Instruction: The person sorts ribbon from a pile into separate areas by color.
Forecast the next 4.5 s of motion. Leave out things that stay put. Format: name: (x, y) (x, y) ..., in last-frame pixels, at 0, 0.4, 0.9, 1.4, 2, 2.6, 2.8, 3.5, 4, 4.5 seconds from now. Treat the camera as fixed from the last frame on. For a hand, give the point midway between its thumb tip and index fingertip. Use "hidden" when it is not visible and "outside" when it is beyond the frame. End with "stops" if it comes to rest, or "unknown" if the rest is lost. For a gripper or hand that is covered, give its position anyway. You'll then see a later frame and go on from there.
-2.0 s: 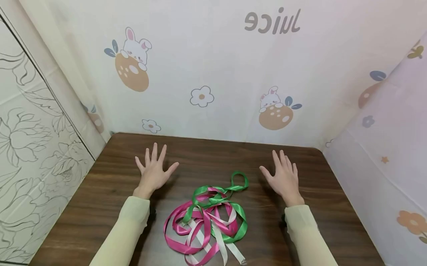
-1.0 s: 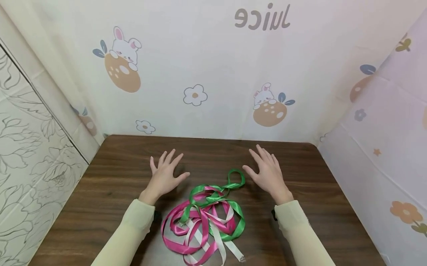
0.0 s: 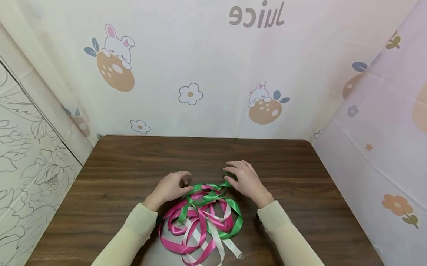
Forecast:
green satin ribbon: (200, 187) (201, 187) (201, 181) (203, 177) (204, 170) (203, 158) (203, 157) (206, 150) stops
left hand: (198, 184) (198, 191) (199, 186) (203, 180) (200, 174) (190, 162) (188, 159) (176, 151) (166, 147) (156, 145)
right hand: (230, 175) (223, 180) (213, 181) (212, 180) (223, 170) (241, 159) (247, 156) (260, 152) (268, 147) (276, 145)

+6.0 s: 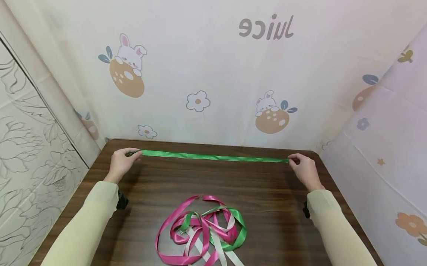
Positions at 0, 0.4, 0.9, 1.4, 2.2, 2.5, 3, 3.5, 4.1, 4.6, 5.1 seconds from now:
left hand: (146, 151) (145, 149) (149, 153) (151, 155) (150, 154) (150, 152) (145, 143) (152, 142) (162, 146) (176, 152) (191, 162)
right hand: (297, 160) (294, 160) (293, 159) (291, 160) (296, 161) (297, 160) (304, 151) (303, 147) (290, 152) (283, 157) (267, 171)

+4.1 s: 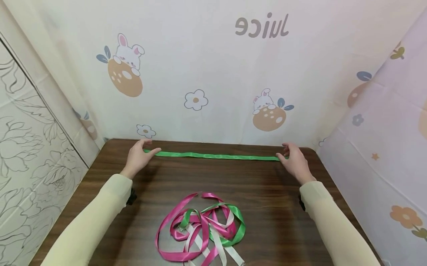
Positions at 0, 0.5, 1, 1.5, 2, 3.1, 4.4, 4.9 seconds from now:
green satin ribbon: (242, 219) (242, 219) (242, 219) (242, 219) (242, 219) (241, 219) (242, 216) (242, 207)
left hand: (161, 144) (175, 150) (190, 160) (200, 174) (208, 185) (213, 212) (209, 204) (210, 187)
right hand: (287, 149) (280, 154) (265, 168) (251, 184) (246, 195) (237, 208) (240, 206) (244, 197)

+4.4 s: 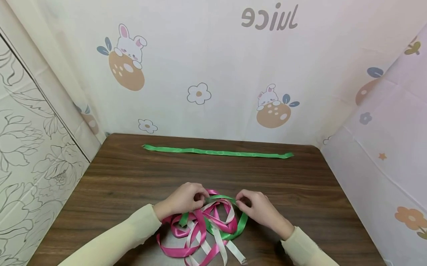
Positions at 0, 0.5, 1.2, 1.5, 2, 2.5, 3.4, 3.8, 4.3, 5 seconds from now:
green satin ribbon: (244, 214) (244, 205) (239, 179) (236, 179) (231, 178) (225, 169) (218, 160) (217, 159) stops
left hand: (212, 201) (212, 185) (211, 183) (207, 181) (196, 169) (182, 157) (162, 151) (156, 149) stops
right hand: (243, 204) (247, 195) (251, 185) (254, 183) (252, 183) (260, 181) (273, 170) (277, 168) (283, 166) (292, 163)

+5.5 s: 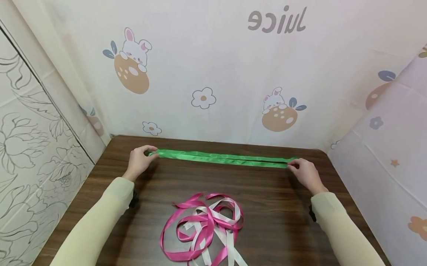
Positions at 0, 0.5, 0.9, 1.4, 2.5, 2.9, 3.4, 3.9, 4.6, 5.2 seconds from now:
left hand: (163, 152) (165, 154) (166, 156) (166, 156) (163, 153) (159, 152) (158, 146) (163, 145) (177, 158) (192, 172)
right hand: (295, 167) (293, 167) (291, 168) (295, 168) (298, 169) (300, 168) (307, 160) (301, 159) (282, 171) (266, 181)

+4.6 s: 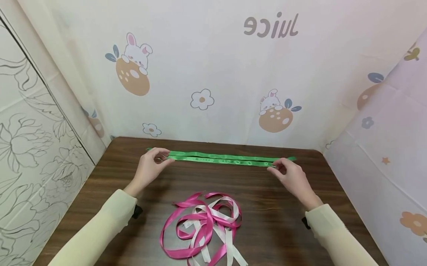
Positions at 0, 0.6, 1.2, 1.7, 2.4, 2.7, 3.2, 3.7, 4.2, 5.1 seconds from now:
pink satin ribbon: (201, 194) (201, 194) (201, 194) (200, 194) (200, 194) (201, 191) (206, 188) (208, 188) (210, 189) (215, 183)
left hand: (177, 157) (191, 171) (198, 190) (199, 197) (202, 195) (205, 197) (207, 196) (210, 194) (209, 193) (204, 185)
right hand: (278, 169) (263, 179) (241, 185) (222, 188) (209, 195) (211, 192) (221, 187) (222, 189) (224, 190) (241, 186)

